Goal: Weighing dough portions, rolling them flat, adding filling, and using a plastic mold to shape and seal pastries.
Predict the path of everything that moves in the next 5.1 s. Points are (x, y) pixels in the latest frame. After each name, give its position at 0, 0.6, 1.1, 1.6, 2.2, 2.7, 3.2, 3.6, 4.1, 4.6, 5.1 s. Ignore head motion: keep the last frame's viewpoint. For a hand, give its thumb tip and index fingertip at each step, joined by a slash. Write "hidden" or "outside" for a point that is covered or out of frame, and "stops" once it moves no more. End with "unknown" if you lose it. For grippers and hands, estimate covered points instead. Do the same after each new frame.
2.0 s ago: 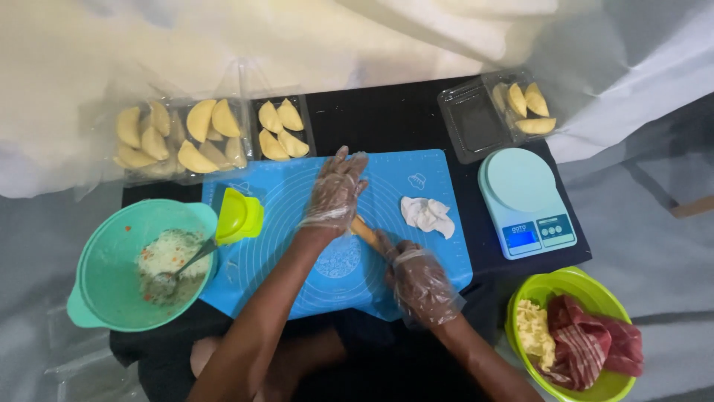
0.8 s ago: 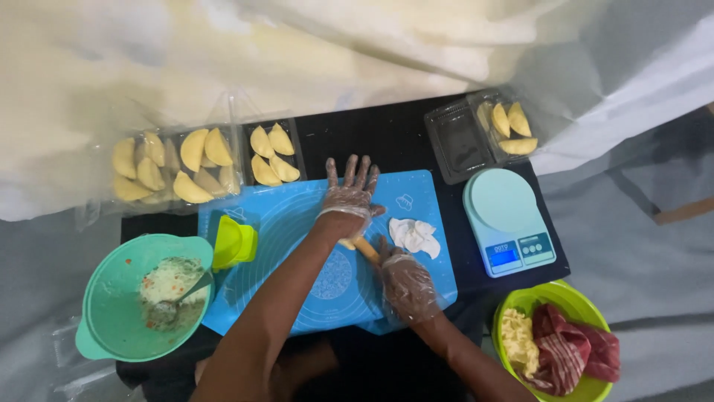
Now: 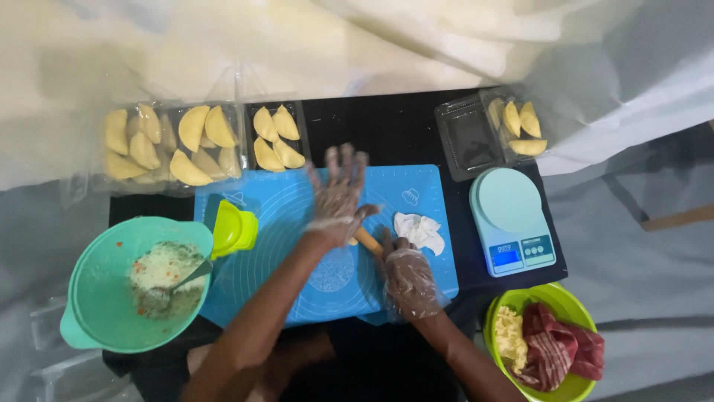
wooden rolling pin: (373, 245) (367, 233) (377, 223) (360, 249) (359, 255) (359, 257) (357, 264) (354, 274) (362, 230) (366, 238) (365, 240)
left hand: (377, 208)/(359, 156) (352, 234)/(326, 197) (342, 220)/(314, 180) (344, 210)/(345, 174) (342, 219)/(338, 183) (349, 221)/(342, 180) (347, 220)/(342, 181) (349, 220)/(342, 182) (343, 214)/(327, 183) (343, 221)/(330, 190) (343, 228)/(339, 221)
right hand: (373, 261)/(382, 237) (372, 248)/(374, 218) (366, 239)/(386, 229) (359, 260)/(345, 232) (355, 275)/(341, 238) (353, 275)/(344, 244) (350, 291)/(344, 264) (352, 282)/(341, 265) (356, 232)/(353, 222) (386, 259)/(356, 234) (391, 268)/(356, 241)

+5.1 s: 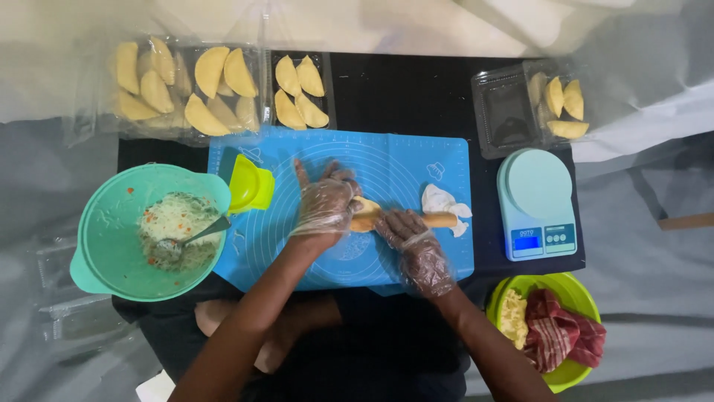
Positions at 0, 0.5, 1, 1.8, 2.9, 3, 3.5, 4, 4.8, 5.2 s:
wooden rolling pin: (384, 221) (393, 240) (457, 281) (378, 229) (407, 212) (411, 210) (392, 208) (384, 193) (377, 182) (378, 182)
flattened piece of dough: (363, 211) (376, 220) (383, 211) (365, 208) stops
left hand: (365, 208)/(360, 200) (379, 220)/(382, 207) (356, 216)/(377, 210) (360, 191)/(384, 153) (406, 154)/(413, 113) (408, 151)/(415, 109) (378, 162)/(379, 116) (352, 179)/(343, 139) (370, 210)/(352, 153) (358, 187)/(351, 157)
right hand: (407, 253)/(374, 222) (409, 268)/(387, 242) (461, 300)/(452, 276) (384, 240)/(374, 217) (410, 225)/(398, 195) (415, 222)/(402, 190) (405, 203)/(389, 161) (383, 179)/(366, 133) (376, 172)/(369, 107) (393, 137)/(399, 92)

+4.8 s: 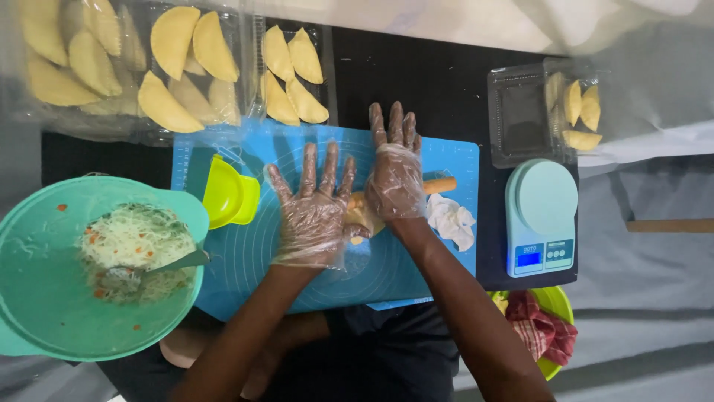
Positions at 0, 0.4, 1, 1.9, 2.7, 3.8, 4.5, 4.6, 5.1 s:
wooden rolling pin: (379, 197) (382, 199) (386, 212) (390, 226) (394, 236) (435, 256) (489, 239) (513, 240) (474, 240)
flattened piece of dough: (363, 218) (363, 218) (363, 218) (363, 218) (363, 218) (377, 222) (377, 229) (377, 230) (387, 241)
crumpled white tissue: (451, 220) (451, 220) (451, 220) (451, 220) (451, 220) (451, 220) (480, 208) (498, 205) (488, 205)
left hand: (369, 228)/(352, 160) (358, 204)/(350, 165) (365, 196)/(358, 156) (367, 221)/(356, 177) (373, 257)/(366, 202) (365, 215)/(394, 188) (388, 216)/(388, 203) (387, 216)/(388, 204) (396, 225)/(386, 221)
right hand: (376, 183)/(375, 105) (402, 146)/(416, 92) (388, 172)/(379, 129) (392, 209)/(389, 161) (388, 230)/(392, 186) (441, 272)/(438, 253) (485, 247)/(486, 230) (496, 243)/(504, 225) (453, 243)/(471, 212)

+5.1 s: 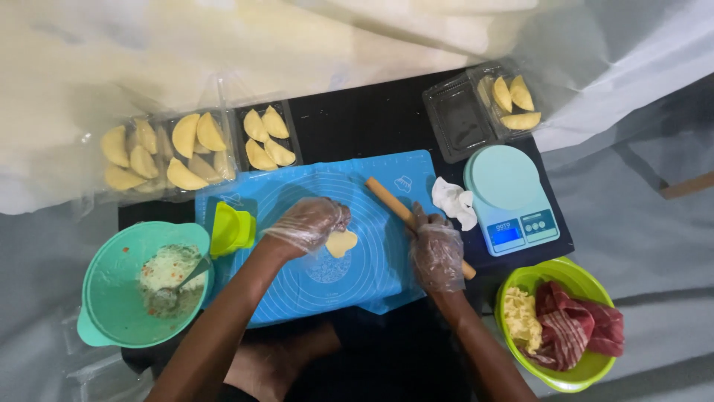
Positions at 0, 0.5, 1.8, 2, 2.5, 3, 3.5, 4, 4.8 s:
wooden rolling pin: (419, 227) (410, 235) (347, 227) (343, 218) (342, 211) (339, 222) (343, 220) (339, 206) (342, 228)
flattened piece of dough: (340, 240) (347, 268) (333, 236) stops
left hand: (339, 224)/(334, 224) (345, 254)/(343, 250) (314, 207)/(299, 169) (313, 196)/(302, 160) (311, 185)/(294, 148) (316, 207)/(300, 181) (320, 212)/(304, 181) (315, 192)/(299, 161) (322, 202)/(315, 175)
right hand: (405, 234)/(414, 205) (347, 259)/(352, 252) (350, 214)/(333, 173) (354, 203)/(330, 160) (351, 187)/(334, 140) (337, 203)/(339, 163) (342, 198)/(340, 161) (341, 174)/(344, 142) (342, 233)/(338, 221)

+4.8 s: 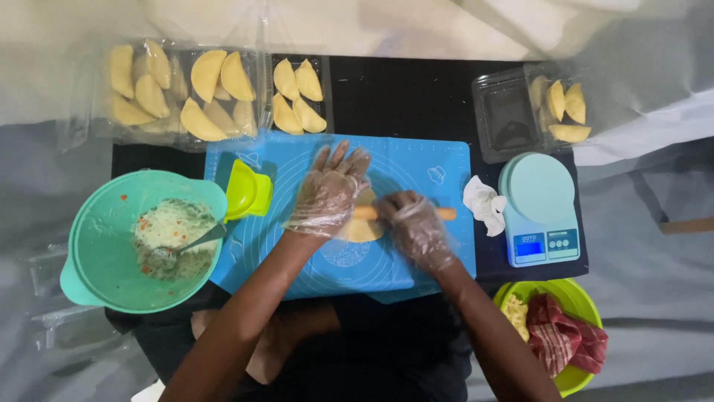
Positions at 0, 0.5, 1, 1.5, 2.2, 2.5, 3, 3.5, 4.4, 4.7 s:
wooden rolling pin: (382, 213) (382, 219) (379, 227) (378, 238) (381, 253) (393, 267) (393, 268) (393, 267) (391, 263) (407, 260)
left hand: (370, 183)/(367, 152) (365, 200)/(359, 158) (353, 199)/(354, 156) (352, 197)/(354, 155) (353, 196)/(354, 155) (342, 227)/(339, 196) (407, 211)/(413, 176) (435, 209)/(444, 174) (411, 199)/(411, 161) (447, 194)/(447, 157)
right hand: (383, 220)/(380, 205) (377, 223)/(381, 189) (385, 241)/(374, 210) (394, 265)/(371, 232) (397, 279)/(372, 254) (413, 288)/(410, 268) (393, 308)/(394, 290) (396, 315)/(387, 299) (394, 309)/(382, 294) (403, 304)/(394, 292)

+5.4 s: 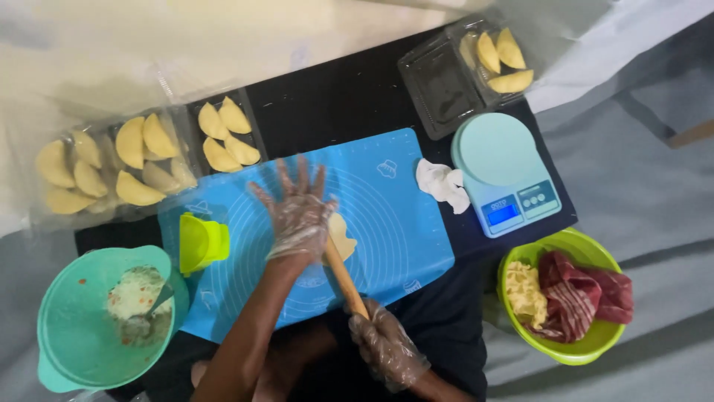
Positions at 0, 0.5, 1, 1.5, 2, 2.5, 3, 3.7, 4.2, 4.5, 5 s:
wooden rolling pin: (341, 275) (354, 271) (346, 272) (358, 269) (369, 279) (362, 279) (398, 264) (340, 250) (339, 262) (340, 268) (343, 279)
left hand: (334, 198)/(320, 165) (380, 192)/(369, 155) (333, 185)/(317, 151) (370, 188)/(357, 151) (379, 185)/(366, 147) (386, 202)/(379, 163) (397, 198)/(384, 152) (314, 222)/(297, 188) (311, 237)/(295, 202) (313, 244)/(297, 208) (314, 259)/(294, 225)
right hand: (356, 322)/(348, 313) (365, 318)/(358, 311) (366, 308)/(360, 315) (366, 308)/(361, 313) (379, 322)/(379, 316) (371, 328)/(363, 312) (413, 306)/(403, 300) (345, 267)/(333, 243) (351, 280)/(335, 259) (351, 283)/(333, 264) (348, 294)/(329, 280)

